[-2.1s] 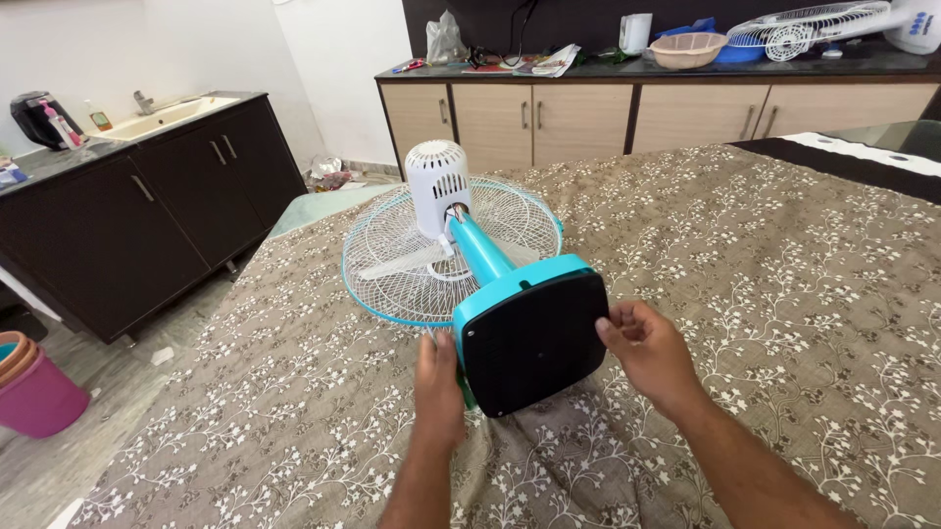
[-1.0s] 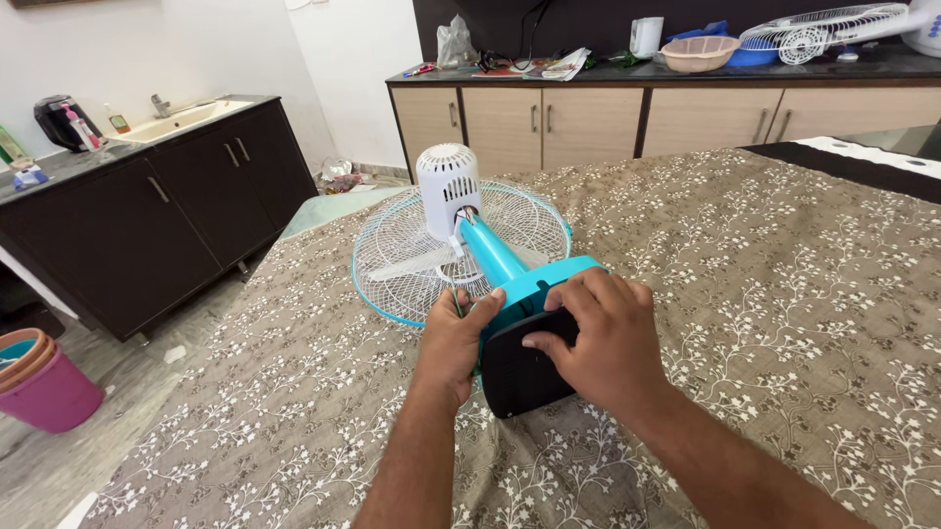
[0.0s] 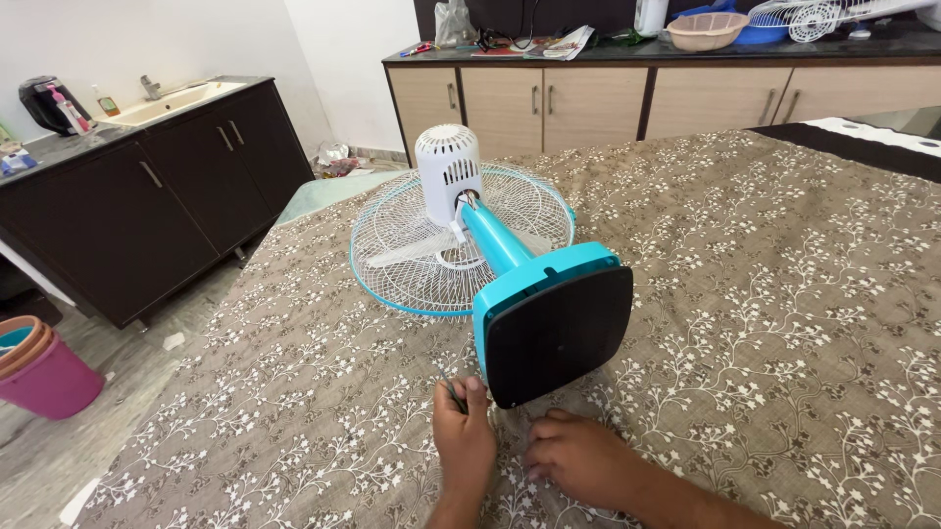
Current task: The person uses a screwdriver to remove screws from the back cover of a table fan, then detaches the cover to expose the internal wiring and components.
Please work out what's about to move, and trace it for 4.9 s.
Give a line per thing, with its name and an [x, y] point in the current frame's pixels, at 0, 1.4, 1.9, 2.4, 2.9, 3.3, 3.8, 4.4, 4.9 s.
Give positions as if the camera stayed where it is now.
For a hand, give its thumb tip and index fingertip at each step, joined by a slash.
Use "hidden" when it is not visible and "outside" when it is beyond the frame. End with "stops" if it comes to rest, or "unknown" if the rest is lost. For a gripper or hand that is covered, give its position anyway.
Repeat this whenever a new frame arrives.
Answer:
black fan base cover: [560, 338] [560, 338] [560, 338] [565, 336] [560, 343] [555, 340] [564, 343] [634, 333] [656, 337]
green screwdriver: [457, 400] [463, 402] [462, 406] [462, 403] [466, 404] [483, 410] [490, 415] [497, 421] [528, 419]
left hand: [472, 376]/[471, 400] [493, 407]/[474, 408] [491, 406]/[472, 406] [482, 393]/[469, 402] [481, 396]/[472, 402] [508, 414]/[482, 403] [517, 413]/[485, 409] [542, 414]/[507, 420] [575, 426]/[542, 416]
right hand: [532, 483]/[532, 468] [709, 367]/[723, 359] [518, 442]/[519, 427] [607, 350]/[630, 332] [597, 357]/[612, 352] [598, 353]/[595, 334] [610, 360]/[597, 353] [670, 367]/[644, 371] [688, 370]/[691, 369]

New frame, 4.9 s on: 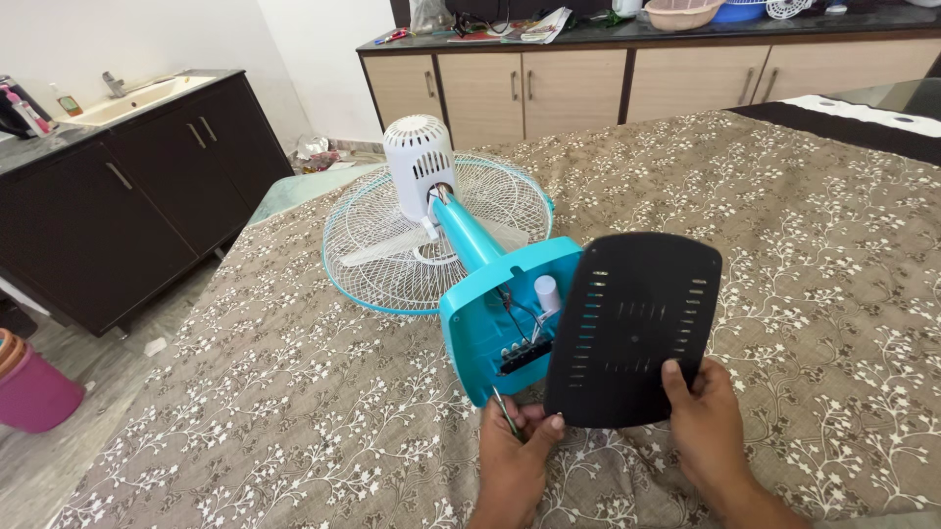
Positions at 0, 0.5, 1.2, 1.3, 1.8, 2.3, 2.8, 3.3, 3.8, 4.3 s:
black fan base cover: [634, 329] [636, 329] [636, 327] [639, 329] [638, 333] [637, 335] [846, 279] [812, 334] stops
left hand: [556, 423]/[523, 414] [554, 423]/[524, 415] [558, 423]/[533, 422] [557, 420]/[531, 419] [559, 421]/[530, 417] [549, 417]/[524, 415] [551, 413]/[528, 411] [541, 410]/[515, 390] [440, 392]/[369, 372] [434, 397]/[422, 382]
right hand: [669, 360]/[672, 358] [581, 420]/[581, 389] [576, 424]/[570, 411] [579, 425]/[575, 414] [735, 362]/[745, 359] [702, 344]/[689, 328] [869, 337]/[872, 330] [754, 357]/[779, 354] [592, 429]/[594, 378] [587, 435]/[592, 384]

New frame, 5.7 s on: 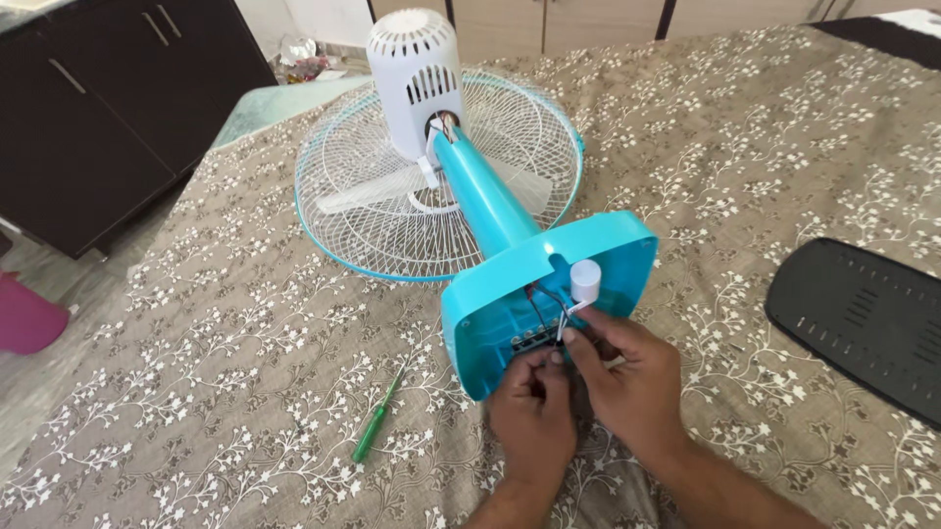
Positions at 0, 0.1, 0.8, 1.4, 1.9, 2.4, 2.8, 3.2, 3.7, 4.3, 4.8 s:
left hand: [552, 359]/[556, 356] [554, 363]/[559, 361] [529, 366]/[533, 367] [535, 350]/[549, 352] [546, 355]/[557, 353] [544, 364]/[559, 379] [551, 375]/[560, 385] [561, 389]/[568, 394] [555, 387]/[562, 388] [539, 379]/[544, 374] [551, 355]/[559, 357]
right hand: [568, 336]/[576, 308] [561, 333]/[571, 316] [566, 364]/[562, 371] [581, 346]/[553, 340] [582, 343]/[576, 349] [584, 336]/[578, 360] [574, 357]/[566, 363] [576, 363]/[571, 366] [585, 354]/[572, 358] [576, 378]/[567, 370] [565, 377]/[558, 375]

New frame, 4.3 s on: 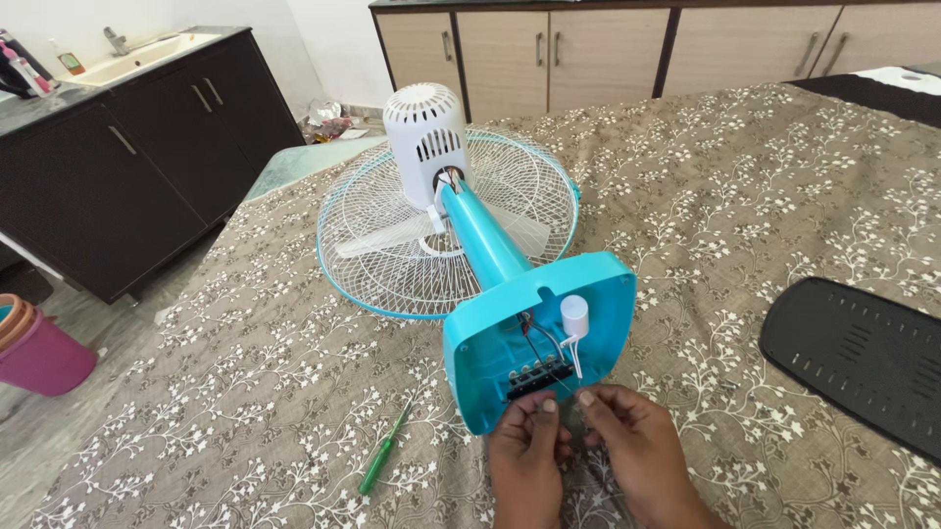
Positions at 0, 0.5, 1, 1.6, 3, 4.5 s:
left hand: [549, 405]/[555, 401] [560, 381]/[569, 384] [565, 401]/[571, 406] [552, 400]/[550, 406] [534, 419]/[536, 425] [544, 383]/[554, 388]
right hand: [585, 404]/[577, 398] [574, 404]/[568, 402] [590, 405]/[584, 399] [583, 409]/[581, 402] [547, 363]/[554, 342] [569, 401]/[562, 403]

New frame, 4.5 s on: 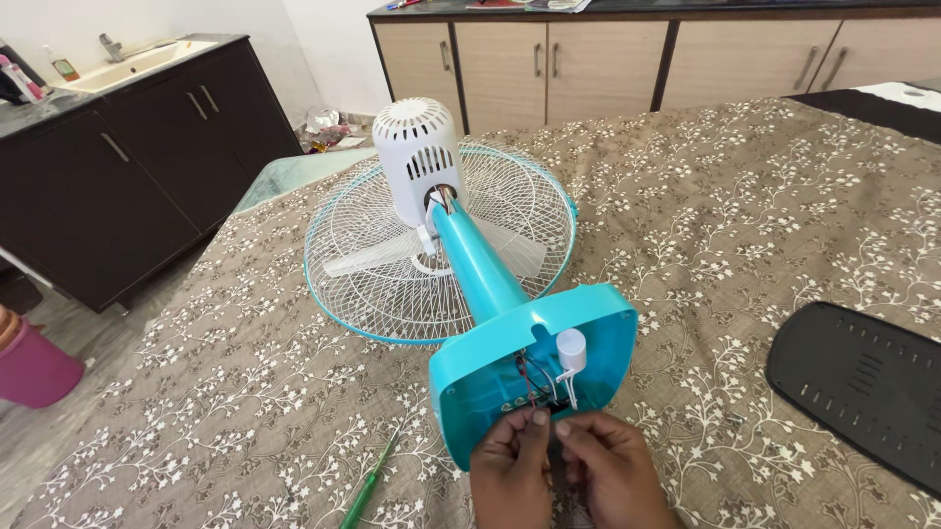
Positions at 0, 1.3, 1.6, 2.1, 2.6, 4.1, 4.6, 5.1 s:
left hand: [540, 414]/[550, 418] [528, 418]/[539, 424] [521, 421]/[534, 425] [525, 411]/[538, 415] [538, 403]/[548, 411] [517, 420]/[537, 451] [514, 435]/[530, 449] [533, 444]/[546, 459]
right hand: [566, 431]/[558, 433] [574, 415]/[568, 402] [544, 401]/[532, 401] [560, 404]/[555, 420] [558, 410]/[549, 424] [562, 434]/[558, 444] [582, 426]/[582, 426] [589, 427]/[588, 427]

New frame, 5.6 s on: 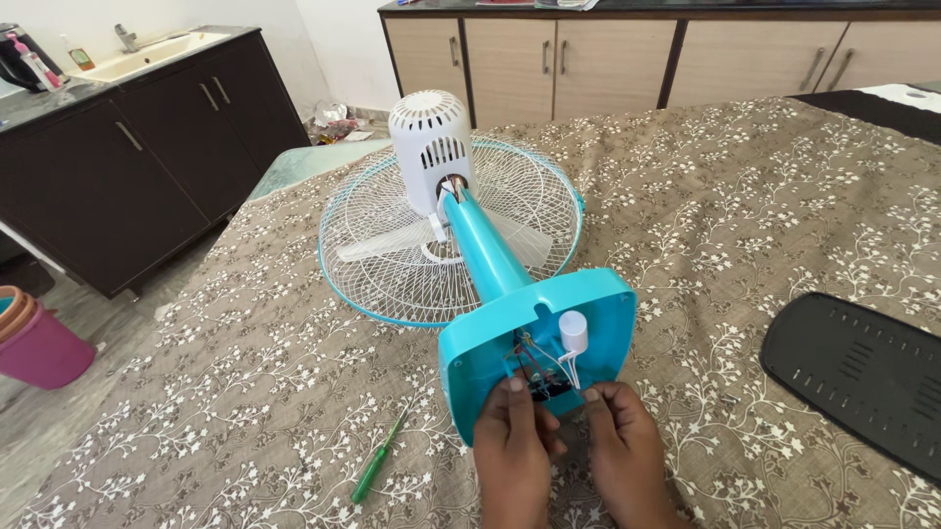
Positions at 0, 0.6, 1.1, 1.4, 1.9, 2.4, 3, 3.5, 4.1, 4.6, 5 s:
left hand: [516, 380]/[539, 374] [526, 367]/[550, 385] [528, 362]/[546, 382] [534, 359]/[553, 385] [533, 378]/[548, 407] [536, 398]/[558, 411] [542, 419]/[549, 418] [525, 393]/[531, 380] [524, 397]/[533, 408] [533, 411]/[534, 419] [527, 429]/[528, 433]
right hand: [592, 396]/[583, 398] [578, 399]/[586, 388] [538, 386]/[543, 323] [542, 366]/[533, 314] [536, 368]/[528, 316] [578, 409]/[566, 385] [542, 397]/[536, 400] [544, 410]/[539, 413] [550, 416]/[552, 411] [554, 415]/[558, 410] [582, 394]/[584, 394]

